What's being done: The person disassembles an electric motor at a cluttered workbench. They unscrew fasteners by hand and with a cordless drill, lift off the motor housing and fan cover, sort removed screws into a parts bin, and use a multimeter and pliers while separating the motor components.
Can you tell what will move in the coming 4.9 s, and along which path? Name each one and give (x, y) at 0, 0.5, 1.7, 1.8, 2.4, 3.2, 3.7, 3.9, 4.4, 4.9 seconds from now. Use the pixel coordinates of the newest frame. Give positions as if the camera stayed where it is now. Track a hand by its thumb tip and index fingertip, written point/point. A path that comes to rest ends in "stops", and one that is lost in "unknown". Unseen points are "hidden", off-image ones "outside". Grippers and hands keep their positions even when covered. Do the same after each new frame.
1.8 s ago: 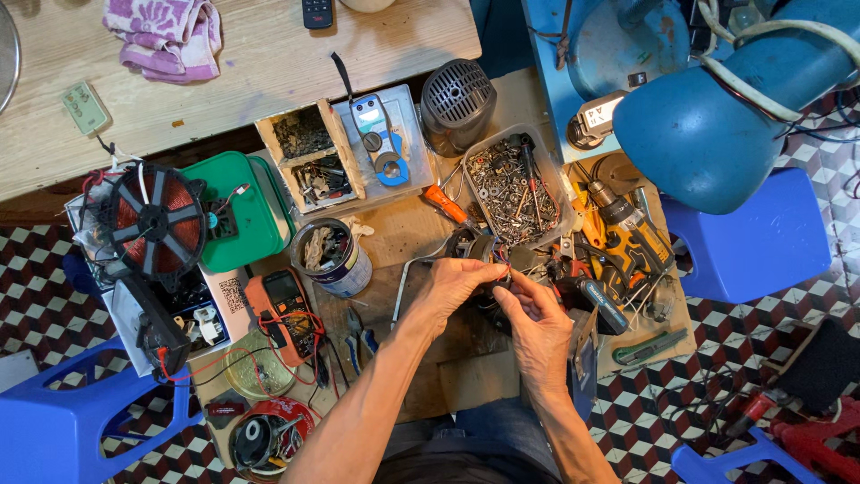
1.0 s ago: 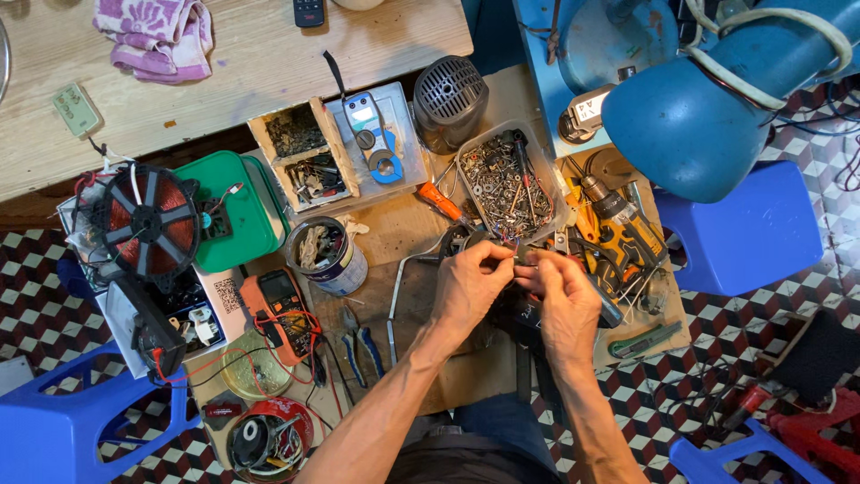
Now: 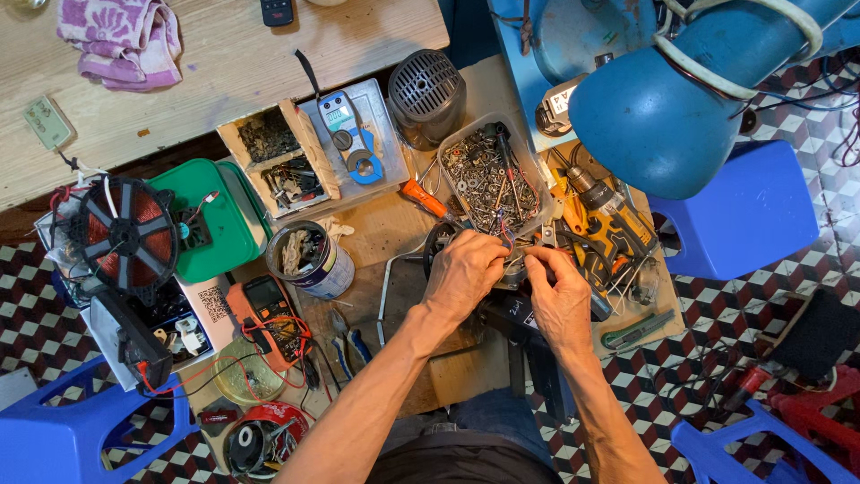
right hand: (530, 259)/(529, 254) (533, 257)/(532, 252) (530, 259)/(530, 253) (530, 258)/(530, 252) (511, 251)/(515, 250) (519, 256)/(518, 256) (547, 271)/(554, 264) (545, 273)/(556, 264) (545, 273)/(558, 260) (545, 266)/(553, 252)

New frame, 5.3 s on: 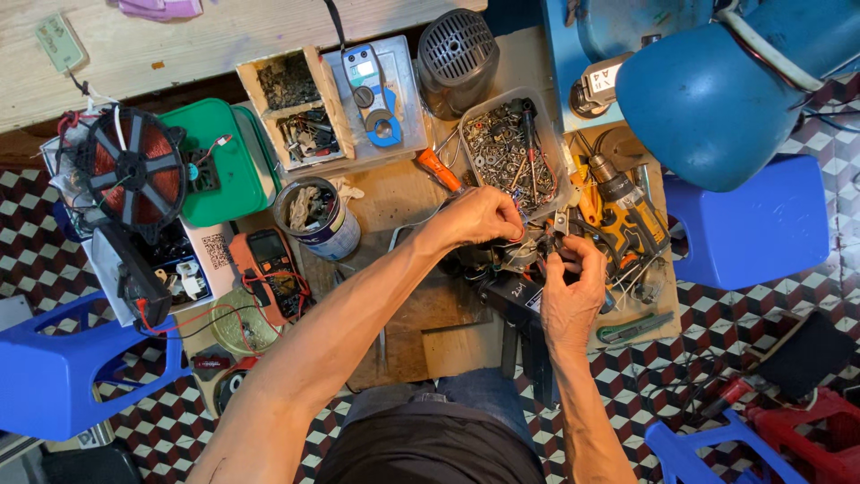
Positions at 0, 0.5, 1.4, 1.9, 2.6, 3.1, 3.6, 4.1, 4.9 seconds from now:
electric fan motor with black housing: (508, 269) (510, 269) (496, 269) (510, 267) (528, 282) (536, 287) (535, 279) (512, 277) (428, 305)
left hand: (517, 236)/(514, 231) (513, 237)/(515, 234) (440, 284)/(443, 269) (503, 280)/(516, 270) (515, 262)/(516, 248) (516, 253)/(515, 251) (509, 246)/(513, 250) (483, 247)/(493, 247) (422, 280)/(428, 286)
right hand: (555, 256)/(566, 242) (555, 256)/(566, 243) (527, 274)/(527, 262) (585, 288)/(594, 277) (576, 333)/(582, 287) (572, 345)/(573, 294) (582, 324)/(577, 282) (541, 312)/(563, 263) (436, 351)/(445, 352)

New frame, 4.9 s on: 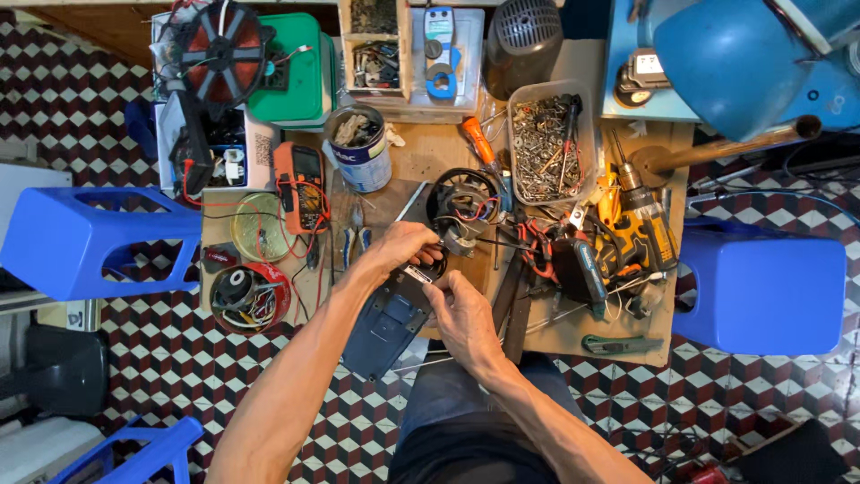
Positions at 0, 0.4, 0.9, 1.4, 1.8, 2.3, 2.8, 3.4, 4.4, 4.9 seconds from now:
electric fan motor with black housing: (433, 255) (444, 240) (479, 250) (478, 263) (474, 257) (473, 256) (467, 251) (466, 254) (470, 255) (473, 254)
yellow cordless drill: (645, 234) (645, 234) (644, 220) (632, 215) (671, 220) (783, 261) (731, 267) (676, 249) (664, 235) (663, 230)
left hand: (433, 236)/(437, 247) (444, 227)/(444, 238) (482, 268)/(479, 275) (496, 287)/(487, 276) (498, 280)/(490, 278) (492, 275)/(478, 264) (500, 256)/(464, 256) (493, 254)/(463, 259) (497, 256)/(470, 260) (498, 258)/(476, 261)
right hand: (427, 291)/(435, 297) (426, 279)/(427, 285) (627, 248)/(619, 254) (600, 219)/(602, 232) (666, 231)/(654, 230) (760, 335)/(774, 305) (710, 299)/(698, 280) (664, 282)/(644, 279) (653, 267)/(639, 251) (650, 265)/(636, 254)

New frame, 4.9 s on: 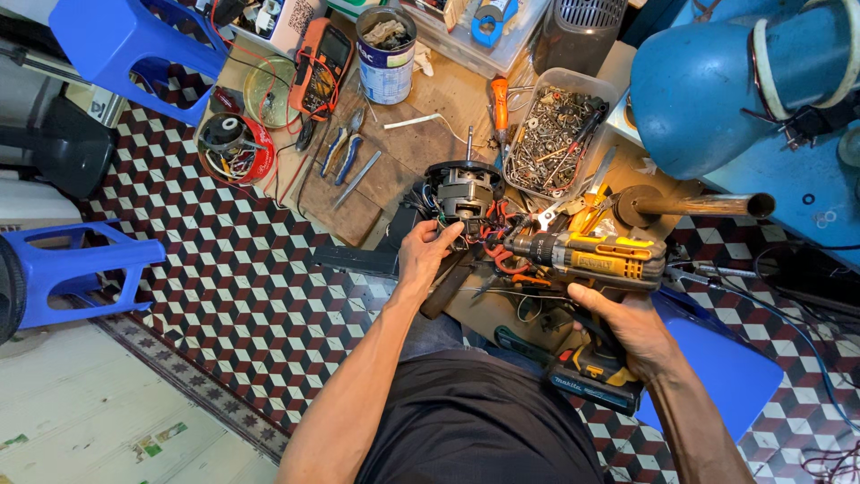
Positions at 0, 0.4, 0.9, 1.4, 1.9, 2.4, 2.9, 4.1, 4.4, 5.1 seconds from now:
yellow cordless drill: (602, 269) (605, 259) (604, 256) (608, 252) (606, 251) (607, 252) (607, 253) (603, 257) (596, 258) (575, 283)
left hand: (458, 228)/(442, 224) (460, 227)/(446, 225) (461, 228)/(445, 226) (462, 227)/(448, 227) (462, 227)/(450, 228) (463, 227)/(449, 226) (464, 228)/(447, 226) (454, 251)/(440, 223) (454, 254)/(450, 233) (459, 256)/(449, 244)
right hand: (572, 293)/(572, 281) (579, 277)/(572, 279) (580, 276)/(569, 288) (579, 273)/(569, 284) (578, 272)/(568, 271) (578, 274)/(571, 289) (577, 276)/(569, 283) (568, 284)/(569, 277) (559, 284)/(568, 263) (551, 305)/(546, 300)

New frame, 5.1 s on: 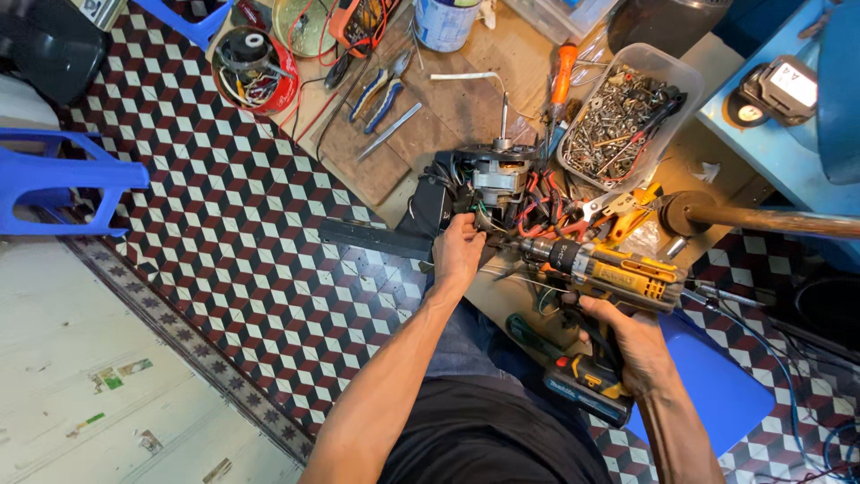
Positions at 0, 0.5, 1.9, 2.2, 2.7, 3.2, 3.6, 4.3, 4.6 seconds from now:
yellow cordless drill: (615, 285) (596, 282) (599, 272) (604, 259) (598, 258) (598, 261) (601, 254) (598, 264) (598, 264)
left hand: (483, 236)/(475, 221) (479, 227)/(472, 219) (476, 230)/(475, 215) (475, 230)/(477, 213) (482, 226)/(486, 205) (479, 224)/(482, 207) (475, 227)/(480, 210) stops
right hand: (586, 303)/(578, 297) (570, 296)/(559, 289) (580, 272)/(570, 271) (586, 266)/(580, 258) (587, 268)/(579, 255) (585, 270)/(579, 264) (587, 265)/(579, 252) (583, 278)/(574, 269) (579, 278)/(571, 269)

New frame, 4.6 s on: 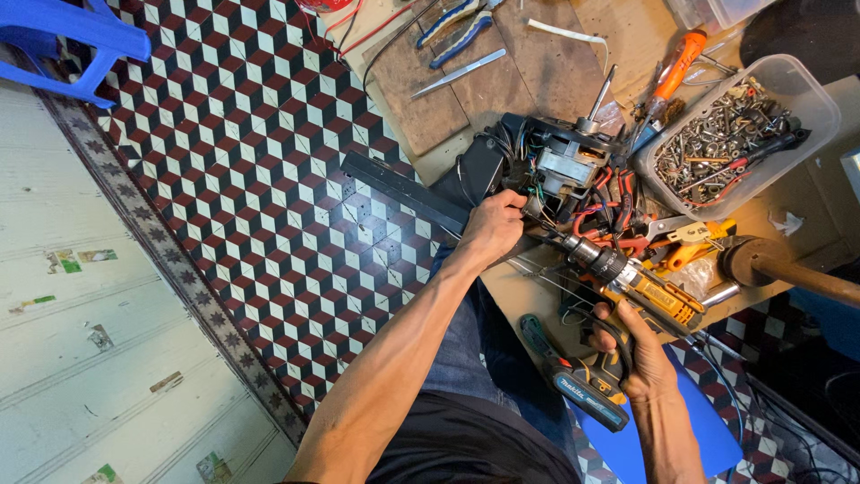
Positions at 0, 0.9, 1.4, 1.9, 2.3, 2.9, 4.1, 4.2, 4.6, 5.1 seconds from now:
yellow cordless drill: (645, 296) (643, 296) (641, 297) (642, 296) (641, 298) (639, 298) (639, 296) (639, 296) (639, 298) (650, 331)
left hand: (511, 221)/(522, 201) (511, 216)/(520, 199) (515, 219)/(521, 202) (513, 218)/(518, 200) (517, 217)/(514, 194) (517, 232)/(507, 214) (525, 221)/(516, 209) (526, 218)/(516, 209) (526, 215)/(520, 219) (535, 222)/(533, 226)
right hand: (621, 306)/(610, 292) (632, 305)/(612, 294) (621, 301)/(611, 292) (623, 299)/(610, 292) (628, 299)/(612, 291) (626, 301)/(608, 293) (629, 300)/(609, 292) (629, 299)/(609, 293) (627, 301)/(603, 296) (640, 331)/(618, 318)

